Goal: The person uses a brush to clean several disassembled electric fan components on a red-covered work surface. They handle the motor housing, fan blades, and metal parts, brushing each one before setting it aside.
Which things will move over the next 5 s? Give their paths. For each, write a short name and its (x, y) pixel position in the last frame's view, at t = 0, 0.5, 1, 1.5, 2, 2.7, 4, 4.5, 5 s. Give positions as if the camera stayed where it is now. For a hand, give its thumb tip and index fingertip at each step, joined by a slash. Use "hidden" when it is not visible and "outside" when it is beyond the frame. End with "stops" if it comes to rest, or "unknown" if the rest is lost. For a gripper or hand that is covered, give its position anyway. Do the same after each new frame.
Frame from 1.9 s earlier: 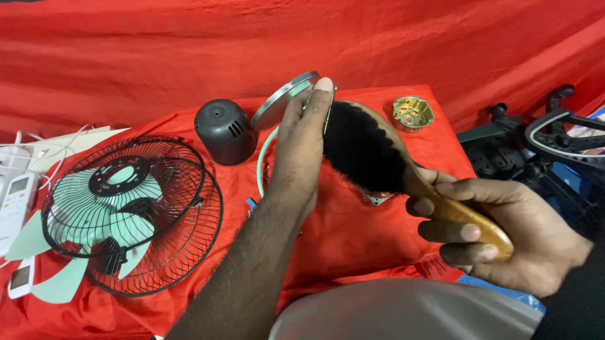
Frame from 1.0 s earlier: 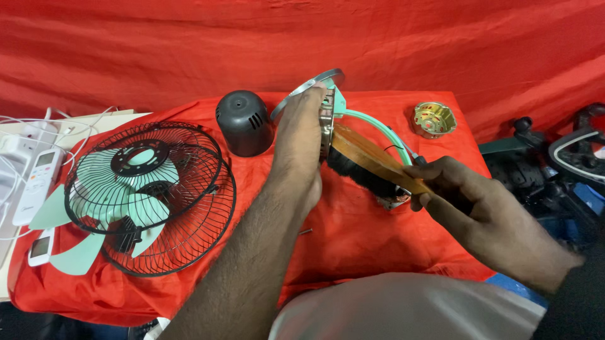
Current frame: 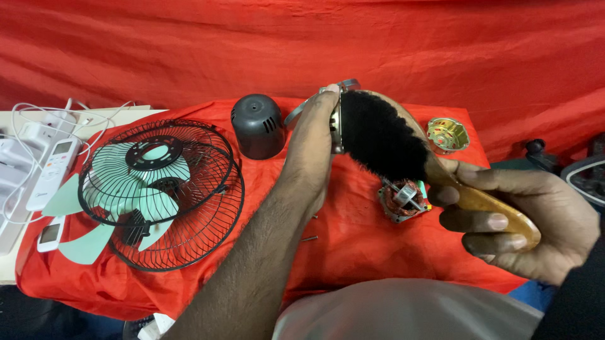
wooden brush with black bristles: (421, 162) (400, 170) (401, 167) (418, 164) (415, 172) (418, 178) (399, 179) (419, 185) (433, 181)
brass-coloured metal motor end cover: (336, 119) (335, 121) (345, 105) (341, 103) (344, 117) (349, 125) (345, 134) (347, 123) (345, 137)
left hand: (332, 90)/(352, 100) (325, 90)/(330, 82) (346, 85)/(338, 78) (336, 72)/(338, 75) (343, 92)/(334, 85) (352, 103)/(352, 90) (337, 100)/(347, 101) (343, 82)/(355, 100) (343, 104)/(360, 113)
right hand: (464, 170)/(440, 180) (443, 202)/(428, 182) (447, 198)/(432, 181) (467, 184)/(435, 180) (462, 194)/(435, 182) (462, 193)/(434, 188) (430, 218)/(420, 191) (465, 204)/(434, 196) (478, 193)/(450, 190)

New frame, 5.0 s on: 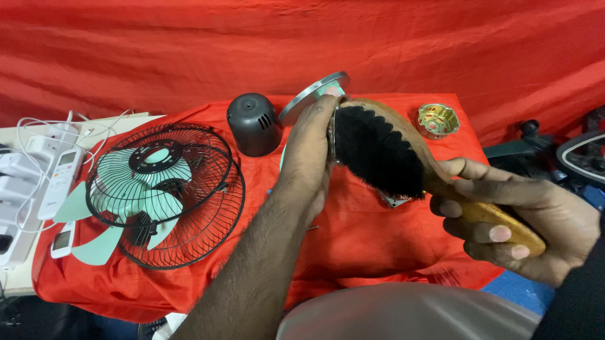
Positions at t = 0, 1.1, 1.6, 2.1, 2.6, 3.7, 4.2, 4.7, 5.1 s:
wooden brush with black bristles: (421, 168) (388, 168) (383, 158) (393, 156) (386, 166) (443, 108) (413, 93) (379, 155) (381, 142)
brass-coloured metal motor end cover: (333, 130) (324, 132) (329, 147) (331, 140) (323, 139) (384, 161) (390, 174) (323, 146) (345, 158)
left hand: (329, 97)/(347, 105) (307, 98)/(329, 106) (307, 108)/(343, 117) (310, 109)/(342, 114) (304, 107)/(333, 115) (338, 114)/(373, 130) (360, 139)/(404, 145) (294, 114)/(326, 113) (316, 129)/(345, 124)
right hand: (465, 178)/(438, 176) (427, 205)/(421, 183) (417, 194)/(412, 177) (428, 193)/(423, 175) (426, 202)/(423, 182) (426, 153)/(422, 152) (410, 136)/(411, 137) (411, 202)/(405, 155) (417, 186)/(410, 154)

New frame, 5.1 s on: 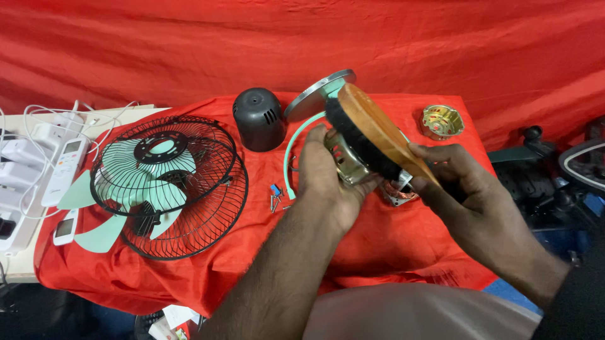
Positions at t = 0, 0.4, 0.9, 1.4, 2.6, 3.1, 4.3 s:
wooden brush with black bristles: (386, 142) (404, 154) (397, 156) (397, 156) (381, 138) (379, 143) (388, 126)
brass-coloured metal motor end cover: (350, 156) (335, 142) (323, 140) (324, 138) (342, 154) (331, 151) (352, 141)
left hand: (321, 126)/(351, 122) (303, 115)/(333, 112) (294, 114)/(321, 112) (292, 112)/(319, 110) (313, 126)/(339, 126) (304, 122)/(326, 124) (332, 104)/(324, 117)
right hand: (421, 186)/(414, 154) (432, 191)/(426, 163) (426, 194)/(422, 170) (426, 196)/(421, 171) (415, 187)/(408, 161) (409, 180)/(403, 158) (421, 179)/(420, 139)

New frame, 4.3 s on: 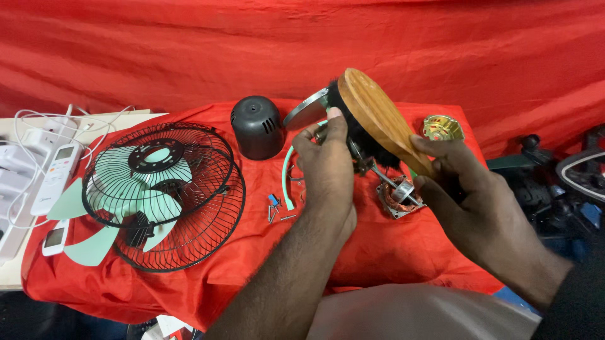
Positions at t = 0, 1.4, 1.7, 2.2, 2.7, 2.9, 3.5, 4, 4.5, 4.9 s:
wooden brush with black bristles: (389, 132) (394, 151) (387, 125) (394, 132) (422, 155) (414, 148) (415, 154) (427, 152) (427, 144) (429, 128)
brass-coloured metal motor end cover: (354, 146) (326, 126) (356, 151) (358, 153) (332, 124) (332, 116) (340, 91) (359, 112) (362, 102) (376, 117)
left hand: (334, 109)/(326, 122) (295, 87)/(319, 97) (323, 115)/(352, 121) (326, 130)/(354, 126) (298, 106)/(325, 99) (292, 109)/(320, 83) (298, 82)/(327, 63) (319, 101)/(344, 85) (319, 91)/(341, 75) (332, 105)/(356, 94)
right hand: (422, 185)/(422, 146) (430, 209)/(429, 170) (424, 182)/(424, 145) (427, 190)/(432, 161) (450, 211)/(459, 178) (446, 205)/(438, 166) (431, 187)/(420, 165) (446, 181)/(434, 164) (436, 166)/(423, 153) (443, 142)/(431, 134)

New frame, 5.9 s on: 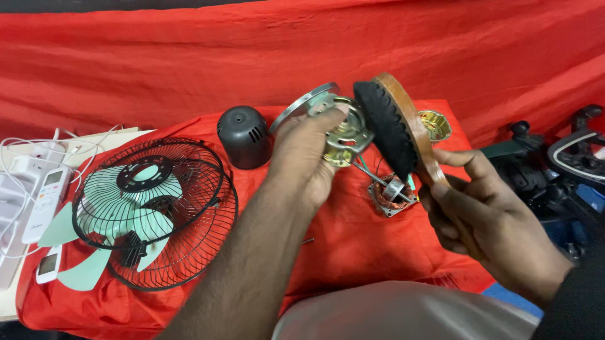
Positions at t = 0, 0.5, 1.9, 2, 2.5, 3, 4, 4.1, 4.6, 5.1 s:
wooden brush with black bristles: (411, 151) (400, 171) (409, 125) (406, 113) (421, 122) (415, 155) (428, 101) (417, 111) (405, 127) (397, 123)
brass-coloured metal motor end cover: (343, 127) (310, 116) (342, 122) (349, 123) (365, 129) (343, 130) (378, 128) (370, 127) (363, 135) (363, 136)
left hand: (341, 104)/(346, 98) (310, 92)/(305, 88) (337, 113)/(339, 113) (351, 114)/(352, 113) (378, 141)/(374, 121) (347, 130)/(316, 106) (339, 100)/(358, 102) (334, 103)/(351, 99) (346, 112)/(358, 112) (344, 111)/(357, 115)
right hand: (439, 190)/(431, 157) (427, 212)/(415, 182) (429, 156)/(422, 136) (434, 152)/(428, 131) (440, 161)/(437, 137) (444, 201)/(432, 168) (454, 148)/(447, 119) (450, 171)/(445, 136) (440, 185)/(439, 156) (433, 185)/(431, 155)

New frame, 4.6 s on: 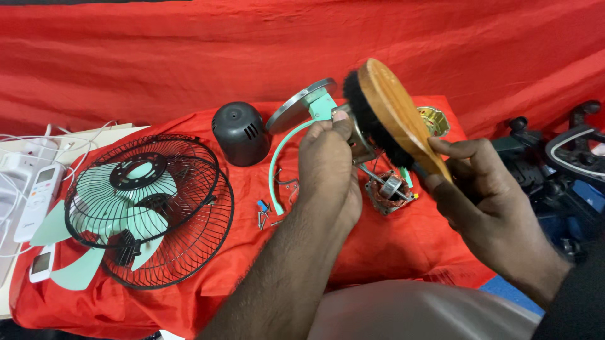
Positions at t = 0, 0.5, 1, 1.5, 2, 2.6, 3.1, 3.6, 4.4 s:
wooden brush with black bristles: (399, 127) (391, 124) (385, 124) (385, 126) (384, 122) (381, 143) (374, 136) (425, 137) (413, 144)
brass-coloured metal motor end cover: (357, 135) (357, 136) (358, 144) (353, 141) (359, 148) (339, 147) (326, 135) (343, 112) (341, 131)
left hand: (340, 112)/(352, 112) (338, 111)/(351, 115) (342, 118)/(352, 110) (332, 121)/(346, 116) (337, 128)/(349, 119) (329, 117)/(338, 108) (308, 118)/(321, 105) (313, 80)/(330, 82) (332, 111)/(330, 102)
right hand: (434, 185)/(433, 156) (427, 185)/(425, 155) (424, 181)/(422, 152) (420, 181)/(417, 152) (421, 175)/(419, 149) (424, 203)/(425, 174) (422, 200)/(422, 172) (452, 187)/(456, 156) (447, 201)/(445, 164)

